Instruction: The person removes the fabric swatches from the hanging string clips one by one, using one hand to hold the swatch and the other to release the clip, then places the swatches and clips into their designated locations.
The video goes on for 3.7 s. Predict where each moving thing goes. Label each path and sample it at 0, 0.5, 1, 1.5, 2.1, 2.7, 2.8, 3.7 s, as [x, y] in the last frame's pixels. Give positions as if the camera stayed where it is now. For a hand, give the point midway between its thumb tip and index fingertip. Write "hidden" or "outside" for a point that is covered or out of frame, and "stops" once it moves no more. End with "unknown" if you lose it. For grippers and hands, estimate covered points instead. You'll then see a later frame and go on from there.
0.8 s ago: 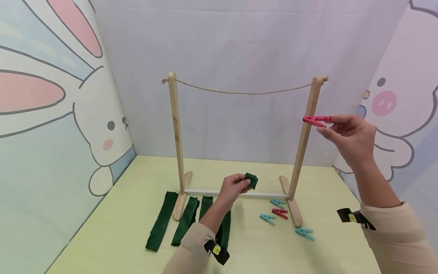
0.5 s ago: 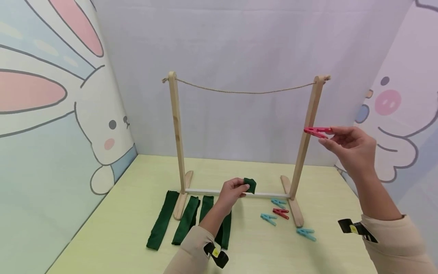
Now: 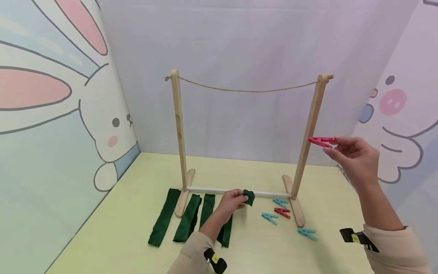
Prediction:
green fabric strip: [249, 197] [245, 207] [241, 211] [243, 217] [243, 221] stops
red plastic clothespin: [321, 142] [313, 159] [305, 174] [301, 186] [291, 202] [288, 219] [288, 222] [289, 236]
left hand: [249, 199] [246, 212] [242, 219] [243, 229] [242, 238] [240, 239] [240, 239] [237, 241]
right hand: [335, 145] [325, 165] [315, 180] [311, 189] [301, 207] [297, 227] [298, 229] [300, 242]

